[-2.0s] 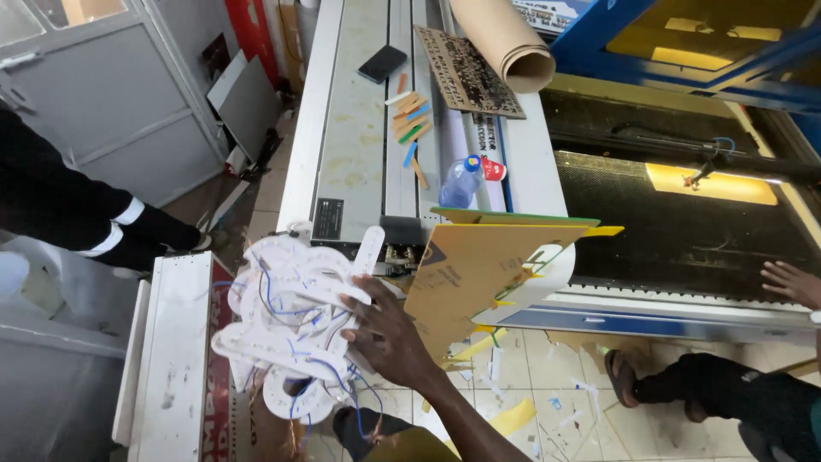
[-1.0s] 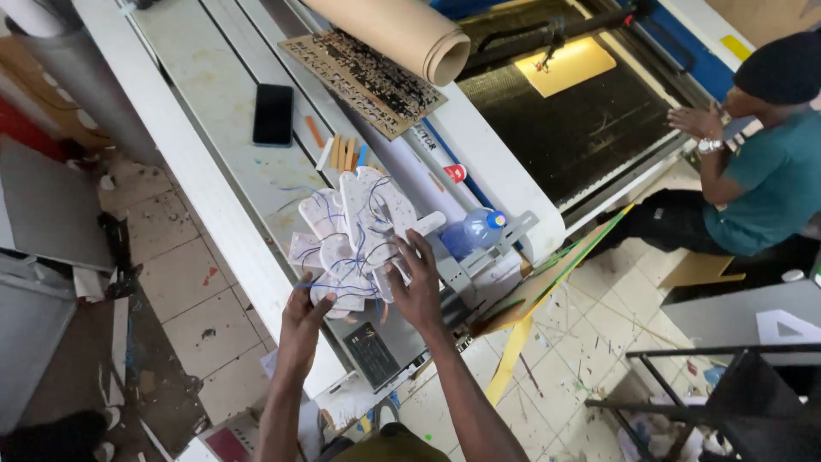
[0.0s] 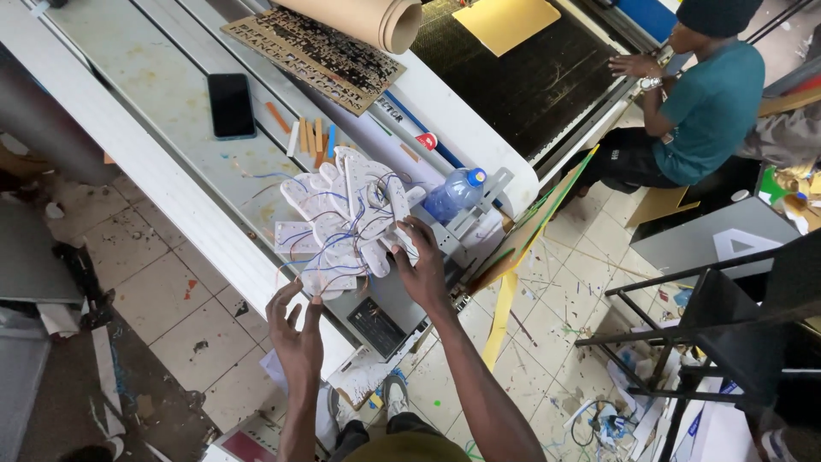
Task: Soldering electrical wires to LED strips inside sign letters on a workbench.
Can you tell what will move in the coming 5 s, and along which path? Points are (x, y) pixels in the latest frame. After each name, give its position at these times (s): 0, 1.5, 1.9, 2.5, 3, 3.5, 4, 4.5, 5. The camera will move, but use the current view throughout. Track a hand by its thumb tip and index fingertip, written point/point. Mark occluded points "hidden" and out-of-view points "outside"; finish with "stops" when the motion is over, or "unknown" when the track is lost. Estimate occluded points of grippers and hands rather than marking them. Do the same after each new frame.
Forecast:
left hand: (316, 300)/(304, 285) outside outside outside outside outside outside outside outside
right hand: (396, 245)/(397, 223) outside outside outside outside outside outside outside outside

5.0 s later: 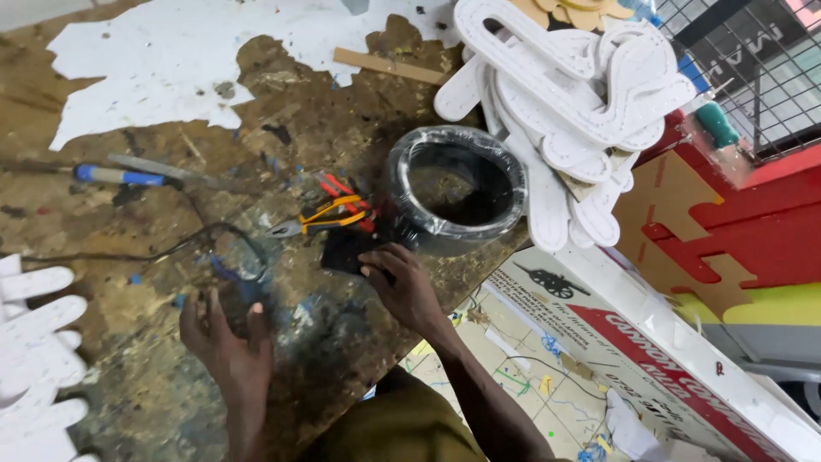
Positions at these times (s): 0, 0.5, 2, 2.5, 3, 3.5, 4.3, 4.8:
small bunch of short wire pieces: hidden hidden hidden hidden (462, 177) (443, 170) (372, 63) (377, 79)
left hand: (257, 307)/(226, 287) (424, 179)/(375, 169) (423, 187)/(384, 171) (423, 194)/(388, 176) (446, 181)/(428, 161) (442, 176)/(449, 181) (378, 69)/(388, 78) unknown
right hand: (364, 268)/(360, 260) (521, 207)/(519, 202) (423, 201)/(419, 204) (402, 214)/(402, 212) (462, 159)/(458, 163) (456, 150)/(455, 155) (377, 101)/(382, 75) (385, 73)/(386, 74)

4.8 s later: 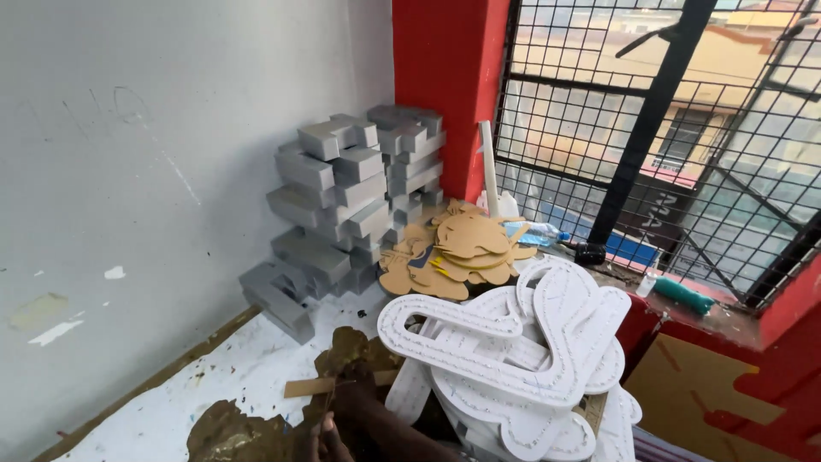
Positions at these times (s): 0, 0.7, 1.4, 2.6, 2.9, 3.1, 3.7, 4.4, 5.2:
small bunch of short wire pieces: (289, 446) outside outside outside outside outside outside outside outside
right hand: (334, 386)/(338, 383) outside outside outside outside outside outside outside outside

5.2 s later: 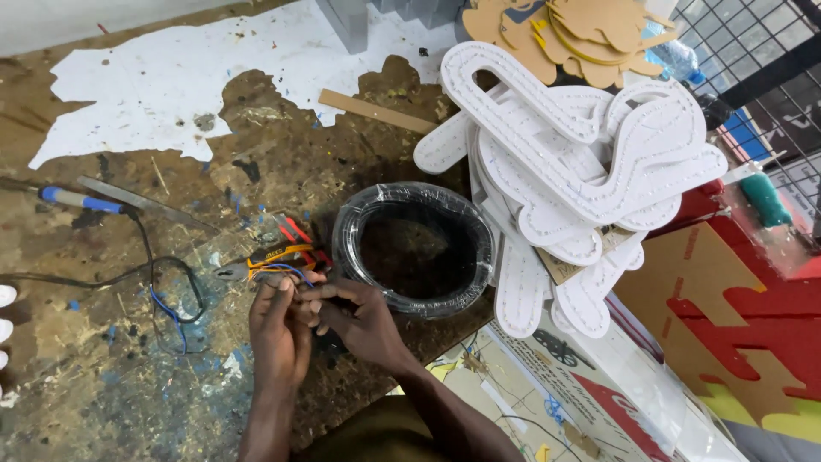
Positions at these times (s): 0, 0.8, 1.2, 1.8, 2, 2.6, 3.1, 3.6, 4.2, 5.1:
flat metal file: (141, 203) (141, 203) (141, 203) (141, 203) (141, 203) (141, 203) (141, 203) (141, 203) (124, 206) (102, 155)
small bunch of short wire pieces: (290, 275) (315, 207) hidden hidden hidden hidden hidden hidden hidden hidden
left hand: (288, 282)/(297, 288) (309, 216)/(312, 213) (349, 236)/(361, 234) (345, 236)/(364, 236) (349, 236)/(352, 225) (345, 302)/(341, 272) (351, 331)/(342, 299) (258, 367)/(266, 349) (101, 240)/(105, 246) (78, 216)/(70, 213)
right hand: (310, 305)/(300, 298) (325, 223)/(323, 226) (379, 180)/(400, 136) (365, 219)/(364, 193) (376, 232)/(374, 208) (367, 311)/(385, 289) (369, 320)/(373, 289) (267, 281)/(260, 253) (193, 241)/(187, 229) (153, 153)/(156, 153)

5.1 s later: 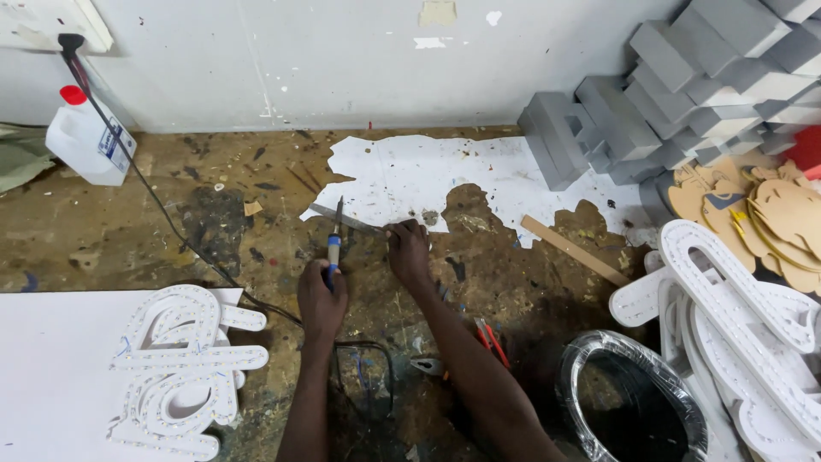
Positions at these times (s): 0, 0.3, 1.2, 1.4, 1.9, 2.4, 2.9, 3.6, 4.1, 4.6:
orange-handled pliers: (439, 368) (439, 368) (459, 361) (456, 372) (440, 318) (445, 327) stops
red utility knife: (491, 341) (491, 341) (491, 341) (491, 341) (491, 341) (479, 327) (487, 313) (484, 425) (367, 457) (313, 460)
left hand: (332, 270)/(327, 266) (337, 281)/(320, 270) (503, 382)/(486, 350) (456, 383)/(454, 366) (421, 401)/(414, 385) (416, 395)/(412, 387) (417, 405)/(415, 391) (421, 418)/(423, 412) outside (195, 447)/(187, 421)
right hand: (389, 231)/(387, 229) (416, 260)/(415, 251) (539, 436)/(531, 418) (475, 396)/(475, 370) (439, 337)/(449, 317) (480, 336)/(486, 318) (485, 332)/(492, 322) (483, 444)/(477, 429) outside (232, 400)/(232, 362)

